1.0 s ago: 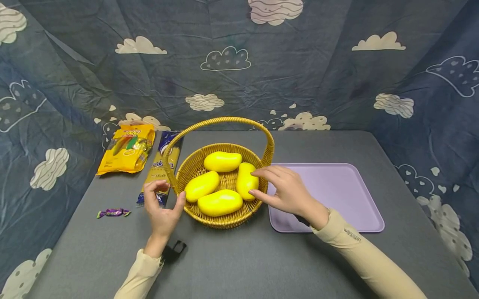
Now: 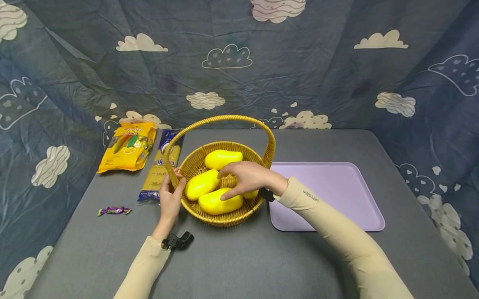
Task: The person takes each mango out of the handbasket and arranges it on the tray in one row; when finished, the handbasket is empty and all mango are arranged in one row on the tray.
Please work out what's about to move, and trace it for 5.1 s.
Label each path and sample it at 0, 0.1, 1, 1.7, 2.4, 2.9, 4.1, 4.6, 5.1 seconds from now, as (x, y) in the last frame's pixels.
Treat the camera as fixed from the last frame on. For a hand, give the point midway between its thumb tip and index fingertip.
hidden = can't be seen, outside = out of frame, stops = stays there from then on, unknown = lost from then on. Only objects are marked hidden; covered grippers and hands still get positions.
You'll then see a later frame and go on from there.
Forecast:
yellow mango: (221, 202) (221, 202) (221, 201) (221, 199) (220, 180) (226, 172) (285, 175) (293, 174) (288, 181)
right hand: (228, 188) (228, 190) (225, 200) (224, 197) (224, 174) (232, 164) (294, 169) (303, 167) (298, 172)

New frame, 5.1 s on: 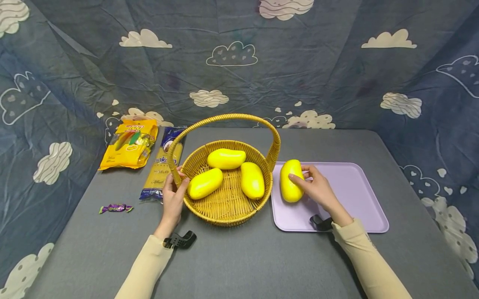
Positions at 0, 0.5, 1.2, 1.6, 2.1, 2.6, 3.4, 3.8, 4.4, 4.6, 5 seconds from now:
right hand: (302, 172) (296, 177) (296, 178) (299, 177) (304, 174) (307, 167) (267, 172) (252, 171) (252, 176) (256, 179) (253, 176)

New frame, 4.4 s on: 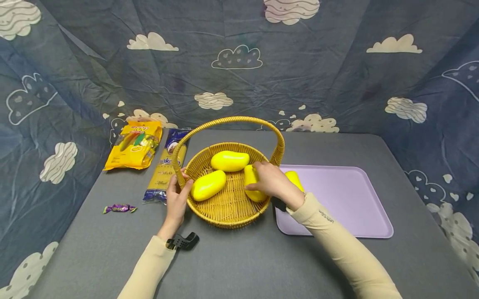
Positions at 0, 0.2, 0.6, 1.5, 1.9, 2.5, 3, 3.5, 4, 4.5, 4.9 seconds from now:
yellow mango: (255, 184) (255, 183) (253, 183) (250, 189) (248, 190) (244, 186) (247, 178) (261, 176) (292, 174) (318, 171) (324, 175)
right hand: (256, 179) (259, 182) (256, 179) (249, 184) (248, 186) (246, 179) (252, 172) (271, 173) (303, 172) (330, 167) (335, 169)

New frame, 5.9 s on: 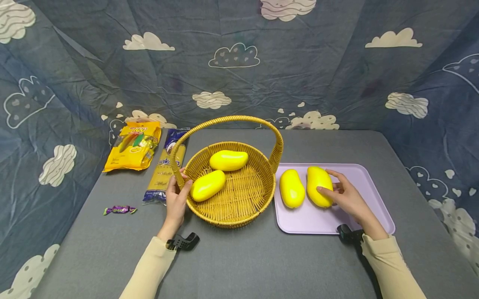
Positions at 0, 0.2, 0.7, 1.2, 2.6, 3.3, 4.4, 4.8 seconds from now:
right hand: (329, 179) (328, 179) (328, 180) (330, 180) (321, 176) (262, 173) (227, 156) (227, 157)

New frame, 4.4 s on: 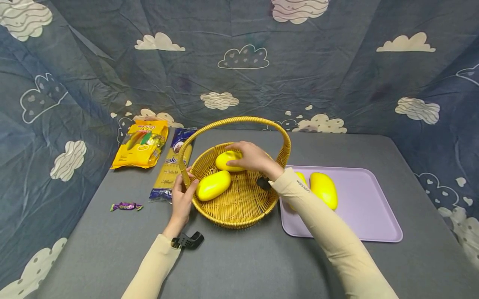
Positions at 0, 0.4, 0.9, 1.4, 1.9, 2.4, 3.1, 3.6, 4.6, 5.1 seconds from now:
yellow mango: (234, 161) (234, 162) (235, 164) (239, 168) (243, 170) (240, 168) (239, 169) (263, 172) (348, 166) (355, 177)
right hand: (233, 156) (233, 158) (235, 159) (239, 162) (244, 163) (243, 160) (248, 164) (276, 169) (361, 162) (368, 170)

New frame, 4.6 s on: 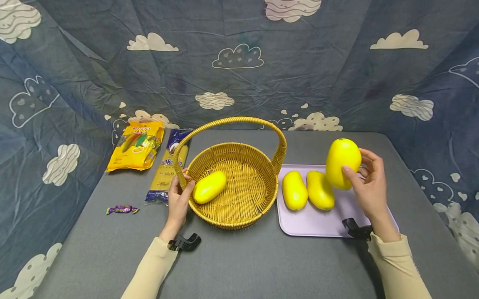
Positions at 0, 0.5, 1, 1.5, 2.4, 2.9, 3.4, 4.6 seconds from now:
yellow mango: (344, 164) (351, 174) (349, 184) (347, 189) stops
right hand: (357, 159) (364, 167) (360, 176) (359, 180) (361, 182) (365, 180) (365, 173) (280, 175)

